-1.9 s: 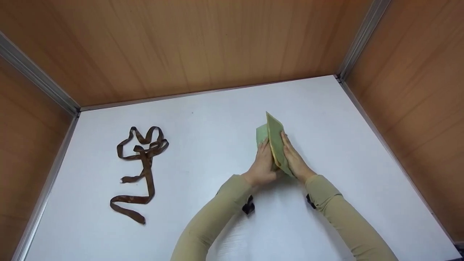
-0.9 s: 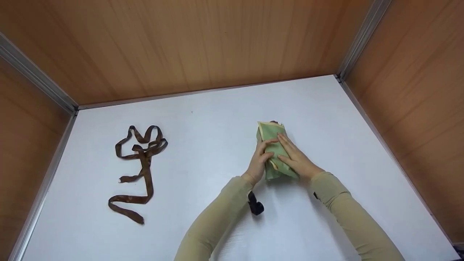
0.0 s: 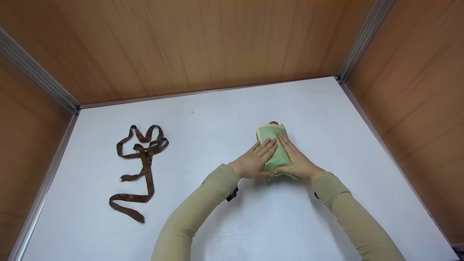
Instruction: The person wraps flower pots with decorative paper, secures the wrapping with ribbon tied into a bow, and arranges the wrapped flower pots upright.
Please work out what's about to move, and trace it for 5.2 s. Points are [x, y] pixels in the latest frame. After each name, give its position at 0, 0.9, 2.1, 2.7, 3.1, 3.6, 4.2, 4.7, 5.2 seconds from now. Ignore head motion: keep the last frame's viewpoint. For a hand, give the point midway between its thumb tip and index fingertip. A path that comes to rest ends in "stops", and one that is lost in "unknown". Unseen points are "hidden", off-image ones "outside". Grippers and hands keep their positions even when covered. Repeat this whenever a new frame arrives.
flowers wrapped in green paper: [276, 150] [276, 150] [275, 149] [276, 149] [274, 148] [272, 152] [264, 165] stops
left hand: [272, 160] [271, 159] [270, 159] [272, 159] [271, 159] [269, 163] [261, 177] [261, 177] [258, 178]
right hand: [272, 153] [287, 156] [278, 157] [275, 154] [272, 154] [270, 159] [261, 174] stops

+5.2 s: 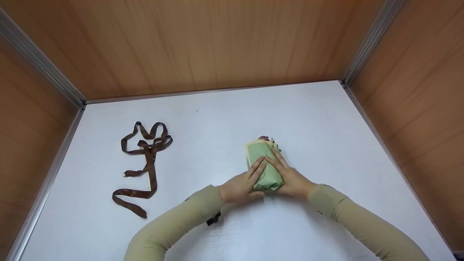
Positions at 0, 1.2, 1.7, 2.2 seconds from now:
left hand: [260, 178] [136, 187] unknown

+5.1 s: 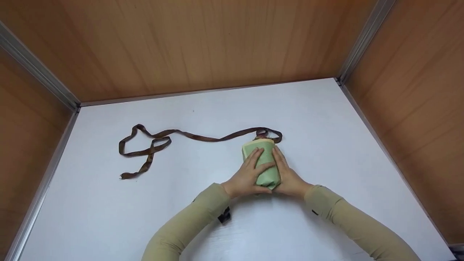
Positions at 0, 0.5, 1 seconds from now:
right hand: [265, 169] [273, 158] [272, 142]

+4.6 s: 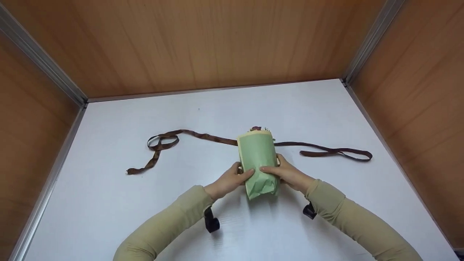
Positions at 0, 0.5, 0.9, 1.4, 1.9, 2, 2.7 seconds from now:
flowers wrapped in green paper: [258, 161] [247, 134] [245, 135] [244, 135] [243, 135] [244, 135] hidden
brown ribbon: [231, 141] [231, 141] [231, 141] [231, 141] [231, 141] [209, 131] hidden
left hand: [248, 167] [234, 139] [232, 137] stops
right hand: [263, 160] [251, 137] [250, 135] [248, 135] [253, 136] [256, 139] unknown

